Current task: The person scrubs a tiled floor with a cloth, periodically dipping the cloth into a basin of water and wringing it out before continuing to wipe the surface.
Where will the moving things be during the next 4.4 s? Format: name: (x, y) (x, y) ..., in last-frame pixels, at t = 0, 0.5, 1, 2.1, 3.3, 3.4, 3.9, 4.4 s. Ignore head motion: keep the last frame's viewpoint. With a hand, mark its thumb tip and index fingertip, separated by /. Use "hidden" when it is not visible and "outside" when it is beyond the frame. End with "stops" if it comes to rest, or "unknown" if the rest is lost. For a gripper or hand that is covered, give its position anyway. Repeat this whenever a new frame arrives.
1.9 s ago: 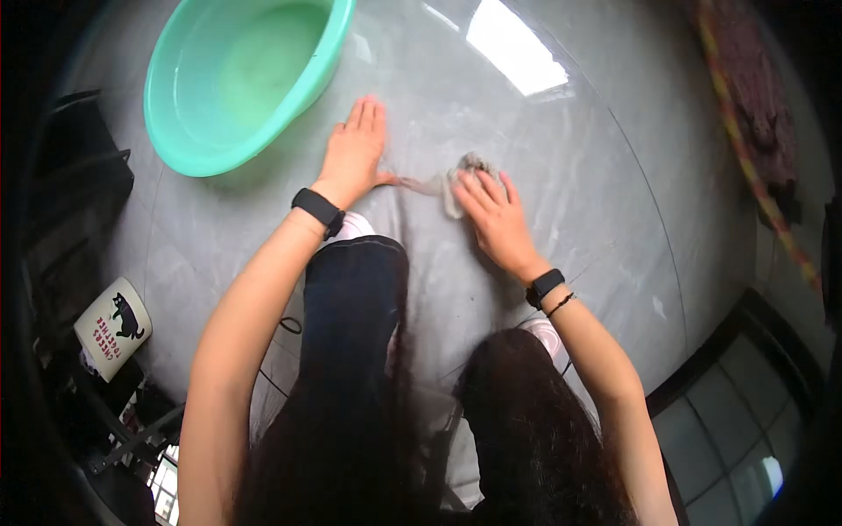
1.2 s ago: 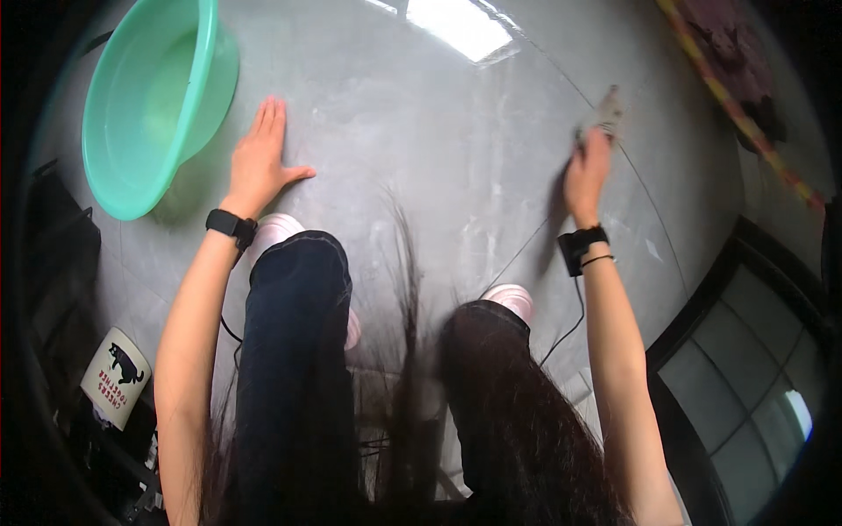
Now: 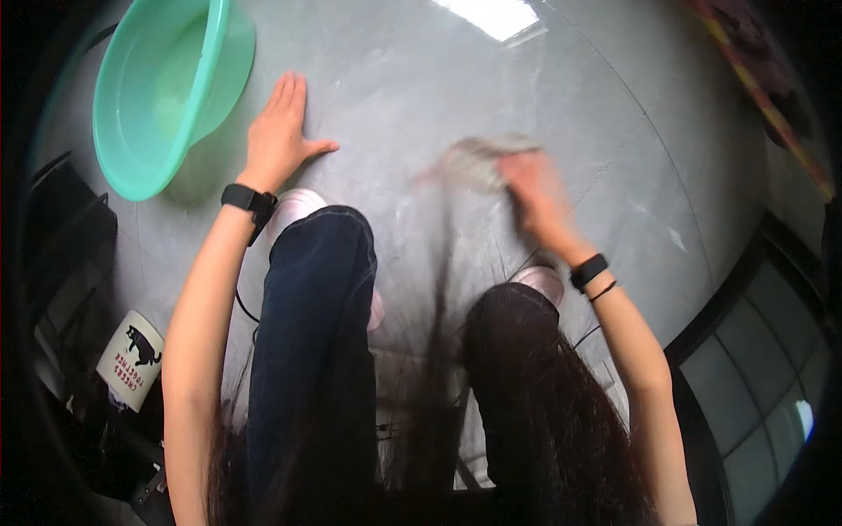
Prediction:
grey cleaning cloth: (484, 163) (449, 72) (431, 182) (526, 187) hidden hidden (431, 279) (490, 185)
left hand: (325, 141)/(299, 72) (328, 137)/(302, 70) (331, 136)/(303, 70) (335, 142)/(303, 82) (332, 139)/(301, 79) (332, 139)/(299, 78) (323, 141)/(295, 87) (381, 134)/(372, 108)
right hand: (527, 188)/(503, 162) (480, 123)/(450, 87) (468, 205)/(446, 195) (556, 238)/(537, 193) (409, 297)/(395, 285) (410, 300)/(400, 291) (446, 293)/(433, 278) (495, 195)/(483, 173)

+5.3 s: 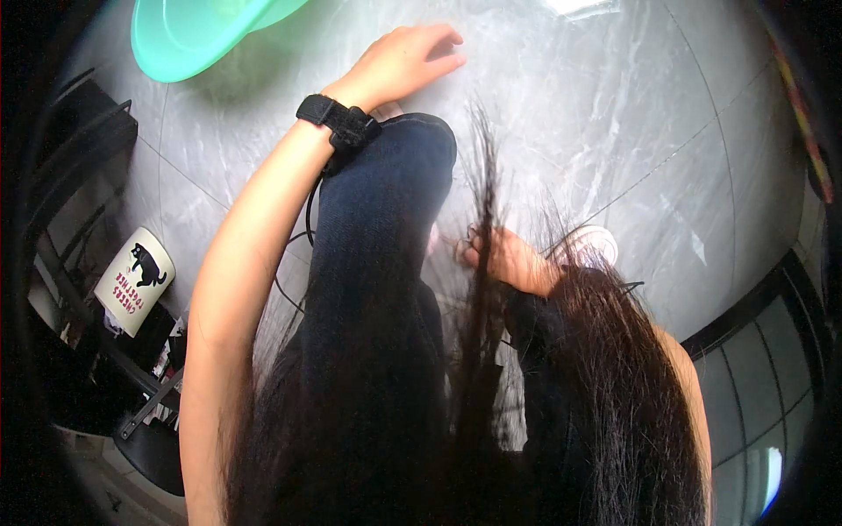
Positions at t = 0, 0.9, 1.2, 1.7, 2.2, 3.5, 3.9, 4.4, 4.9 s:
grey cleaning cloth: (464, 249) (535, 76) outside outside (360, 41) (410, 10) (381, 2) outside (269, 30)
green plastic basin: (207, 26) (207, 26) (207, 26) outside (285, 8) (346, 20) stops
left hand: (456, 56)/(454, 38) (486, 35)/(497, 57) outside (302, 38)/outside (344, 108)/(348, 71) (407, 132)/(418, 119) (409, 146)/(393, 105) outside (201, 36)/outside
right hand: (480, 257)/(470, 248) (548, 72)/(528, 36) outside outside outside outside outside unknown

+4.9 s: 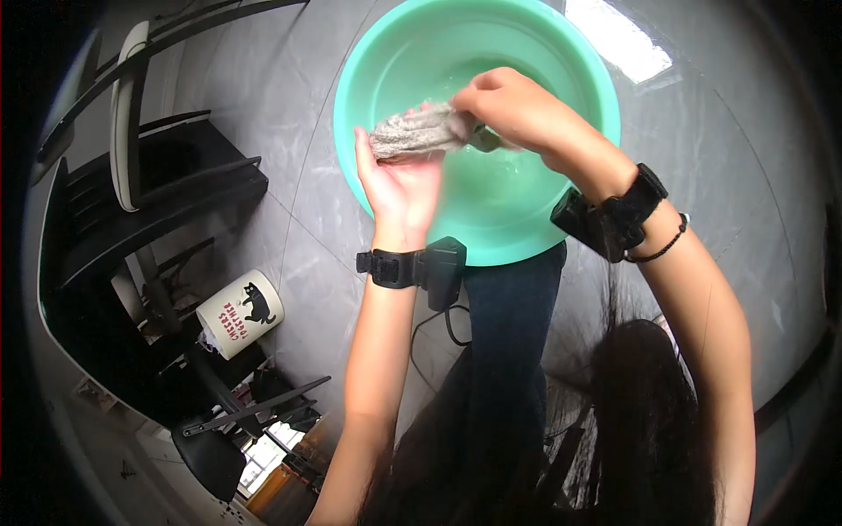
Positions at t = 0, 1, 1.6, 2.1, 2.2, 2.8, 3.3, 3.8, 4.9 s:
grey cleaning cloth: (424, 133) hidden (417, 148) (394, 161) (396, 157) (415, 158) (447, 133) (432, 134) (738, 159)
left hand: (361, 124)/(403, 101) (422, 107)/(447, 118) (394, 124)/(440, 115) (381, 145)/(410, 142) (387, 144)/(413, 140) (390, 144)/(430, 126) (399, 122)/(455, 108) (383, 144)/(400, 124) (482, 62)/(603, 53)
right hand: (457, 102)/(467, 113) (445, 113)/(447, 139) (420, 122)/(437, 130) (391, 172)/(413, 163) (393, 170)/(414, 166) (386, 163)/(407, 155) (431, 76)/(415, 110) (440, 98)/(434, 105) (734, 176)/(725, 137)

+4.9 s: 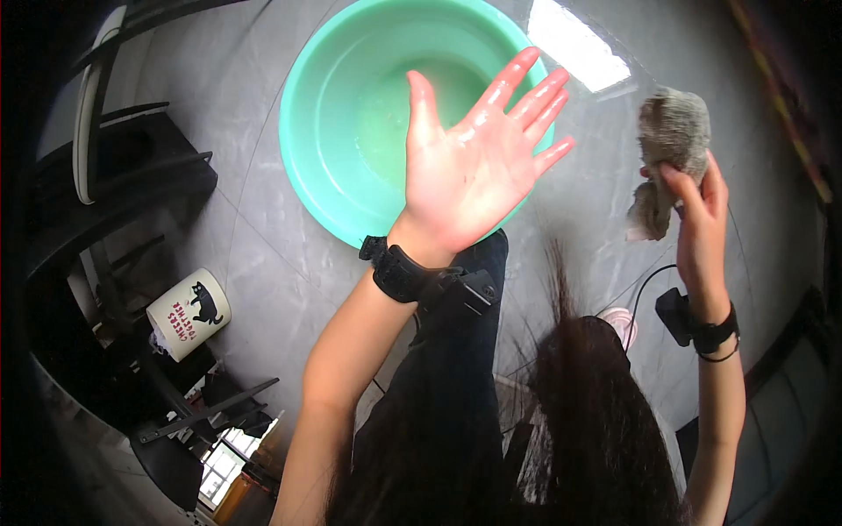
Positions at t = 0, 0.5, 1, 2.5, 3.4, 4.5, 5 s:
grey cleaning cloth: (671, 151) (523, 165) (625, 160) (617, 140) (508, 210) (651, 81) (428, 179)
green plastic basin: (416, 124) (416, 124) (416, 124) (270, 229) (263, 288) (254, 290) (254, 290)
left hand: (409, 64)/(531, 53) (344, 70)/(461, 45) (382, 115)/(364, 85) (269, 308)/(268, 291) (285, 340)/(293, 327) (329, 260)/(352, 256) (330, 241)/(355, 238)
right hand: (665, 167)/(659, 131) (562, 178)/(521, 139) (634, 158)/(623, 130) (623, 136)/(628, 125) (538, 214)/(509, 194) (643, 80)/(649, 54) (466, 177)/(426, 161)

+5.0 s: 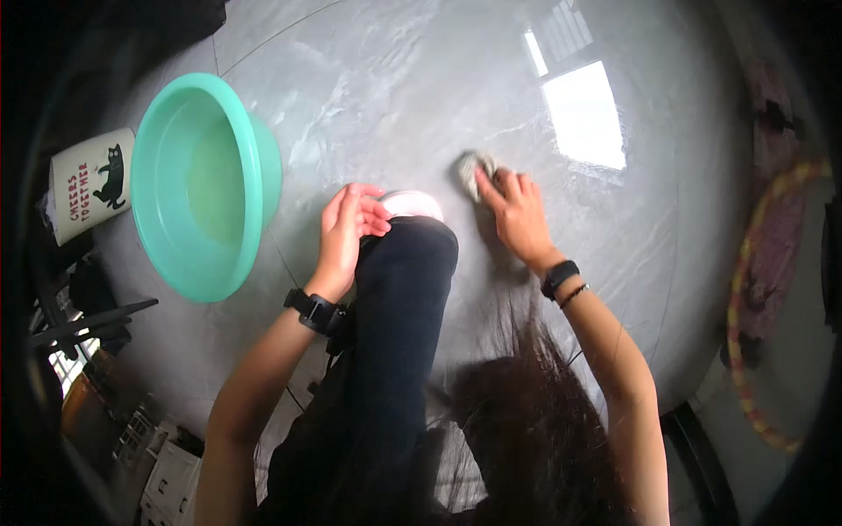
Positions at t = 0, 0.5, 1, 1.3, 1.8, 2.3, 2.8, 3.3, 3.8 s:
grey cleaning cloth: (478, 174) (666, 131) (625, 123) (665, 104) (476, 214) (455, 103) (445, 158) (443, 190) (505, 220)
left hand: (353, 180)/(378, 191) (356, 144)/(382, 155) (396, 129)/(417, 146) (403, 113)/(421, 129) (411, 123)/(427, 139) (396, 129)/(412, 142) (393, 131)/(409, 144) unknown
right hand: (511, 194)/(491, 159) (656, 139)/(665, 119) (626, 144)/(622, 116) (658, 117)/(664, 94) (508, 232)/(479, 204) (482, 129)/(457, 94) (472, 179)/(445, 155) (473, 204)/(446, 185) (532, 235)/(513, 210)

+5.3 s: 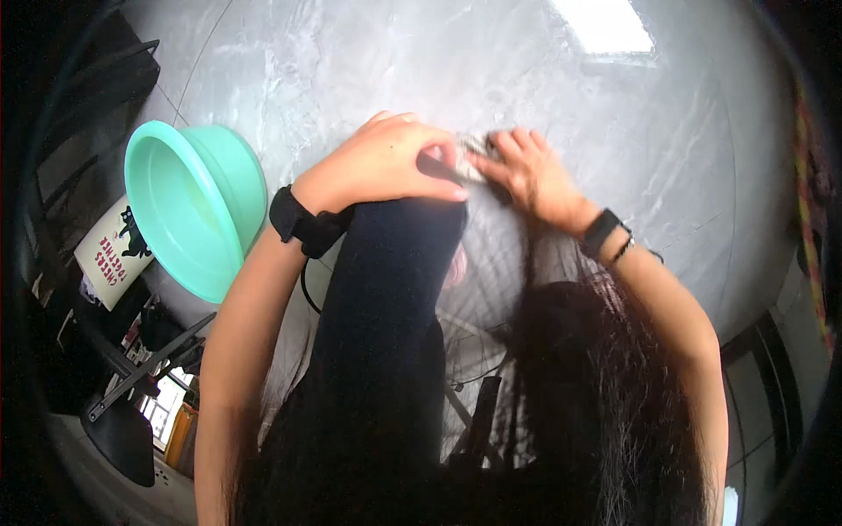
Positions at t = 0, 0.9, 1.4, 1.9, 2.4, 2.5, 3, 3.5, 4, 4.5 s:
grey cleaning cloth: (475, 158) (482, 212) (477, 210) (442, 64) (525, 176) (605, 106) (503, 262) (503, 255) (659, 234) (585, 233)
left hand: (451, 185)/(446, 154) (384, 192)/(396, 153) (402, 189)/(405, 165) (408, 184)/(402, 161) (433, 156)/(421, 143) (435, 151)/(426, 140) (471, 148)/(462, 137) (466, 178)/(458, 167) (487, 178)/(482, 167) (477, 180)/(475, 170)
right hand: (503, 174)/(473, 148) (508, 225)/(484, 207) (503, 225)/(477, 207) (473, 87)/(447, 60) (554, 199)/(535, 176) (627, 132)/(611, 100) (531, 275)/(512, 261) (524, 280)/(505, 262) (655, 256)/(664, 229) (601, 258)/(602, 234)

